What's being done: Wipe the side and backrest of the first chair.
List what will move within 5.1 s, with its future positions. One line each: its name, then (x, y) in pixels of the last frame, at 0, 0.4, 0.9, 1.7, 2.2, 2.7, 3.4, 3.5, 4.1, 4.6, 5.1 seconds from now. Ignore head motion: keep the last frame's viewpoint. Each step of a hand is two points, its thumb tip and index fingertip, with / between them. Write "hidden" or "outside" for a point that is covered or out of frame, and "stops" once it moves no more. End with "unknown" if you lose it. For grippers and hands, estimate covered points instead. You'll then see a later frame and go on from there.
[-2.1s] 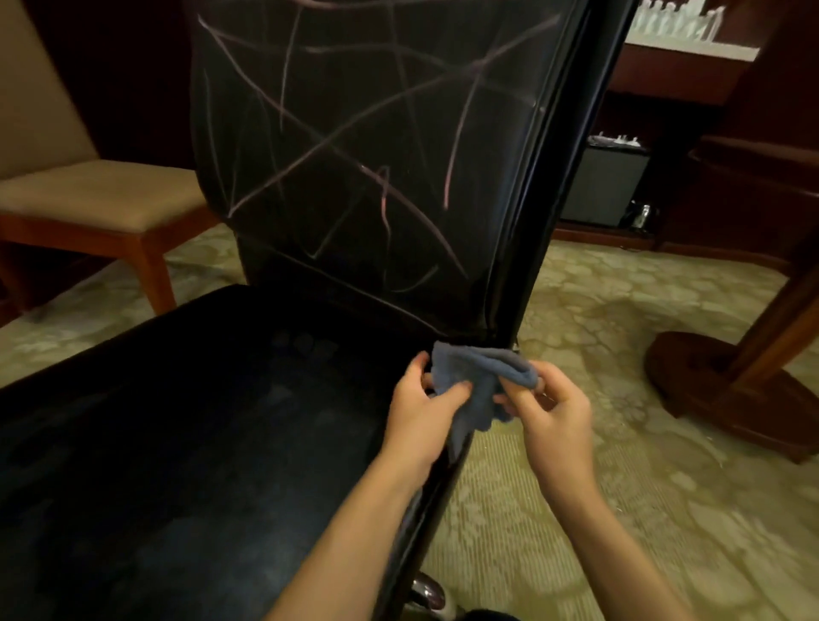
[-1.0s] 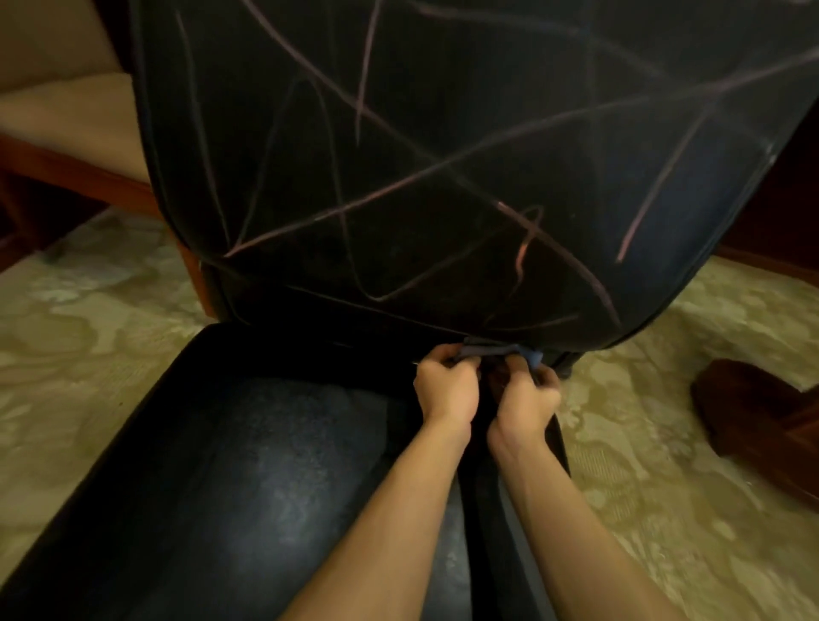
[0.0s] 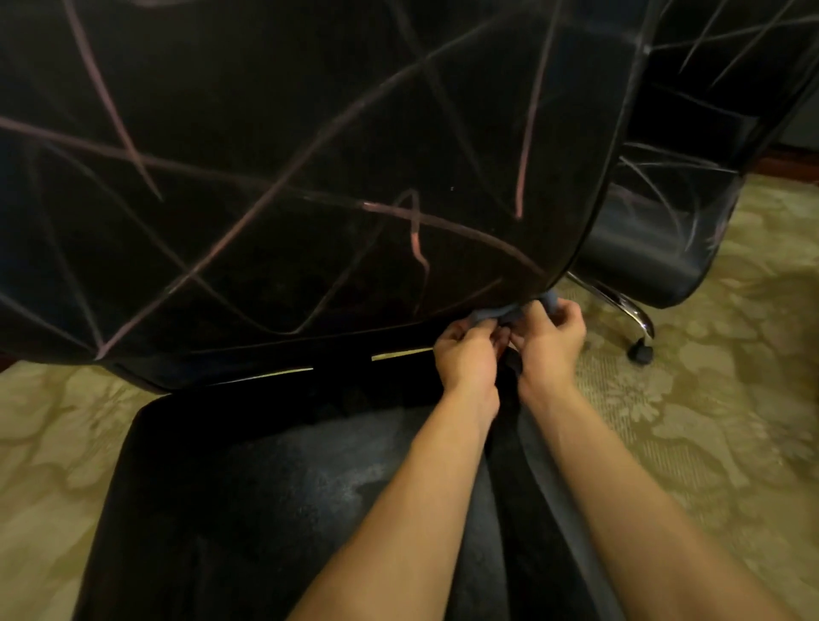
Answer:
blue cleaning cloth: (512, 311) (389, 329) (445, 326) (362, 333) (438, 321) (235, 351) (223, 355) (154, 376) (182, 378) (116, 425) outside
black office chair with chalk marks: (339, 346) (319, 350) (314, 351) (314, 351) (321, 354) (325, 342) (327, 342) (317, 346) (351, 338) (312, 349) (193, 431)
left hand: (497, 322)/(491, 314) (371, 343)/(363, 329) (431, 335)/(413, 327) (354, 341)/(329, 342) (433, 325)/(416, 320) (230, 358)/(219, 348) (207, 370)/(191, 363) (137, 389)/(113, 386) (157, 382)/(136, 382) (89, 433)/(81, 423) outside
right hand: (526, 301)/(535, 302) (400, 331)/(424, 321) (460, 326)/(473, 325) (378, 332)/(390, 328) (460, 315)/(461, 312) (260, 352)/(269, 349) (250, 350)/(253, 347) (180, 371)/(184, 373) (203, 379)/(211, 377) (133, 427)/(141, 425) outside

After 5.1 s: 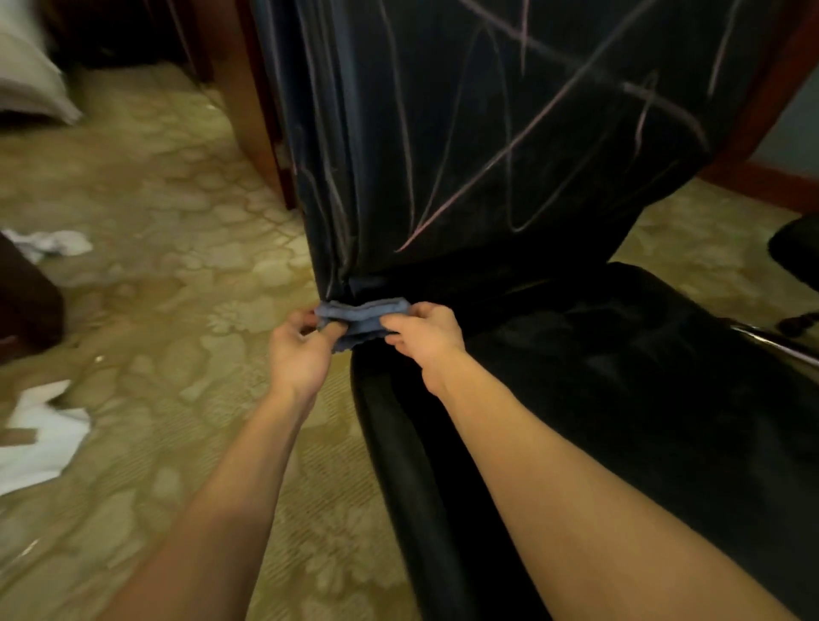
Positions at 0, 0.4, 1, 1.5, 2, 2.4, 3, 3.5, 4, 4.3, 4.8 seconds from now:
blue cleaning cloth: (362, 319) (305, 445) (312, 572) outside (273, 609) (243, 588) (253, 534) (228, 546) (56, 592) (176, 596) (16, 589)
black office chair with chalk marks: (499, 282) (431, 356) (416, 429) (384, 571) (413, 447) (400, 481) (411, 411) (392, 422) (349, 557) (369, 505) (323, 605)
left hand: (339, 323)/(337, 324) (290, 461)/(279, 459) (283, 596)/(282, 579) outside (254, 617)/(263, 600) (194, 569)/(181, 605) (218, 520)/(214, 533) (187, 521)/(190, 523) (49, 494)/(27, 528) (133, 528)/(130, 546) outside/(5, 561)
right hand: (379, 316)/(386, 315) (321, 442)/(329, 431) (331, 590)/(348, 559) outside (293, 596)/(295, 606) (282, 566)/(282, 587) (283, 534)/(279, 563) (256, 550)/(244, 586) outside outside unknown

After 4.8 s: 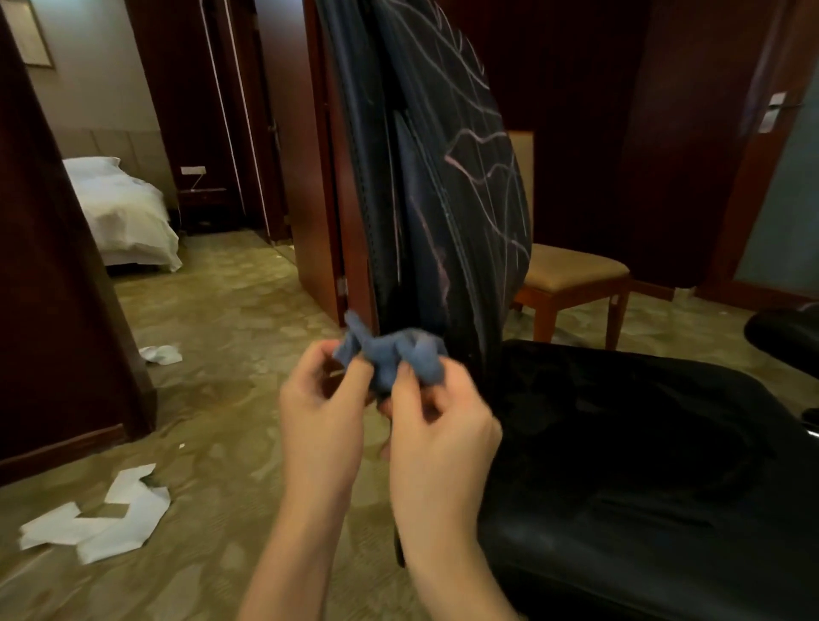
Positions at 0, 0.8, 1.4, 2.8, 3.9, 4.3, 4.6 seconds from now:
blue cleaning cloth: (390, 353) (399, 406) (393, 245) (450, 452) (447, 251) (381, 294) (352, 93)
black office chair with chalk marks: (480, 359) (480, 370) (466, 390) (487, 393) (510, 353) (474, 362) (451, 352)
left hand: (365, 353)/(370, 362) (372, 412)/(380, 413) (391, 278)/(385, 305) (430, 465)/(437, 471) (458, 273)/(456, 326) (344, 300)/(356, 312) (309, 84)/(320, 112)
right hand: (407, 364)/(405, 355) (415, 425)/(411, 435) (413, 204)/(437, 209) (465, 456)/(479, 483) (447, 211)/(471, 200) (410, 270)/(430, 301) (382, 55)/(394, 84)

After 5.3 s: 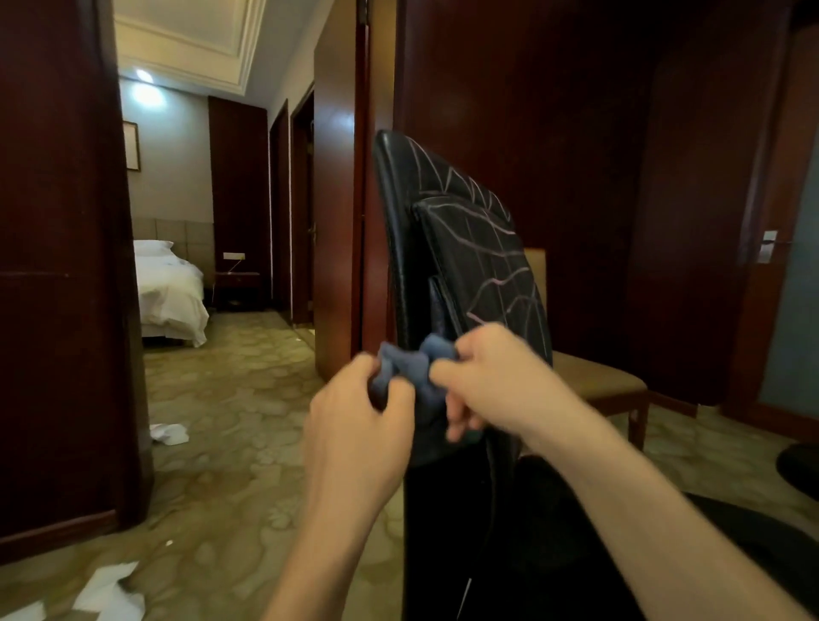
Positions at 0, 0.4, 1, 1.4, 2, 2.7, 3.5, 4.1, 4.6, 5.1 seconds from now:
blue cleaning cloth: (416, 378) (393, 205) (385, 170) (403, 391) (453, 378) (492, 607) (534, 427) (476, 164) (391, 162) (401, 178)
black office chair with chalk marks: (486, 474) (478, 460) (483, 455) (489, 466) (487, 493) (502, 487) (501, 495) (501, 495) (525, 486) (529, 479)
left hand: (393, 371)/(387, 390) (368, 193)/(361, 216) (354, 153)/(352, 175) (386, 410)/(378, 429) (428, 391)/(425, 400) outside (544, 419)/(519, 409) (465, 160)/(460, 154) (383, 158)/(376, 152) (387, 175)/(385, 177)
right hand: (433, 372)/(440, 386) (408, 182)/(417, 193) (406, 141)/(411, 156) (413, 383)/(431, 389) (466, 376)/(487, 388) (509, 618)/outside (548, 412)/(558, 434) (493, 161)/(495, 173) (411, 157)/(410, 172) (412, 174)/(421, 187)

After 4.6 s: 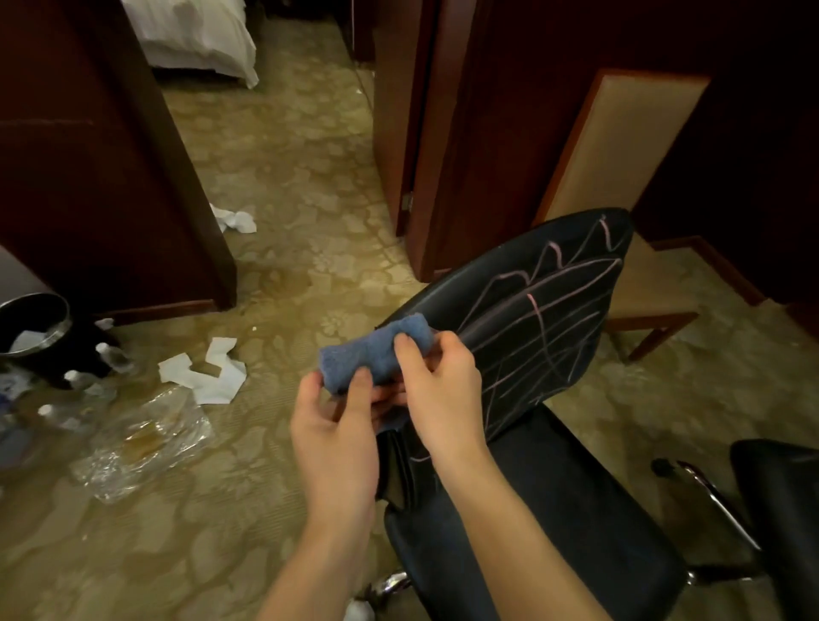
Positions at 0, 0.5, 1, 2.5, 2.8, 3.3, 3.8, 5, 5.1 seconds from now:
blue cleaning cloth: (376, 355) (407, 293) (493, 233) (585, 207) (657, 215) (642, 213) (707, 226) outside outside
black office chair with chalk marks: (499, 410) (509, 398) (562, 429) (602, 441) (605, 448) (589, 442) (578, 438) (561, 426) (561, 428)
left hand: (362, 370)/(356, 355) (388, 294)/(384, 302) (481, 226)/(473, 233) (570, 206)/(563, 204) (648, 205)/(630, 208) (621, 207)/(610, 205) (691, 201)/(672, 205) (809, 263)/(777, 247) outside/(792, 262)
right hand: (406, 332)/(409, 328) (425, 279)/(433, 295) (513, 226)/(513, 244) (609, 204)/(615, 210) (682, 220)/(681, 232) (662, 214)/(660, 227) (731, 231)/(730, 243) outside outside

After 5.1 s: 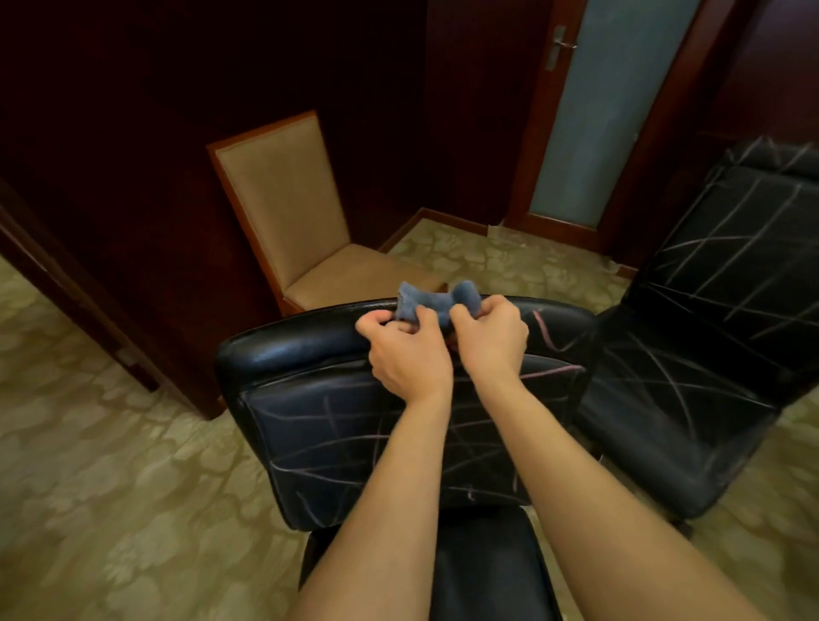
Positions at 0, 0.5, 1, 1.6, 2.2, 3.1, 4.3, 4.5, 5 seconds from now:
blue cleaning cloth: (438, 303) (356, 321) (462, 317) (551, 317) (473, 316) (519, 326) (423, 350) (470, 346) (547, 359)
black office chair with chalk marks: (416, 474) (418, 475) (434, 469) (453, 461) (455, 460) (449, 469) (412, 463) (424, 464) (413, 458)
left hand: (420, 304)/(392, 313) (359, 332)/(352, 341) (456, 329)/(448, 325) (546, 324)/(533, 321) (459, 326)/(454, 324) (506, 330)/(504, 327) (413, 364)/(403, 360) (456, 356)/(447, 347) (536, 372)/(530, 367)
right hand: (459, 307)/(465, 318) (378, 317)/(388, 320) (476, 319)/(481, 322) (568, 318)/(578, 327) (498, 318)/(503, 321) (542, 334)/(549, 331) (438, 354)/(444, 342) (484, 347)/(493, 341) (562, 361)/(571, 357)

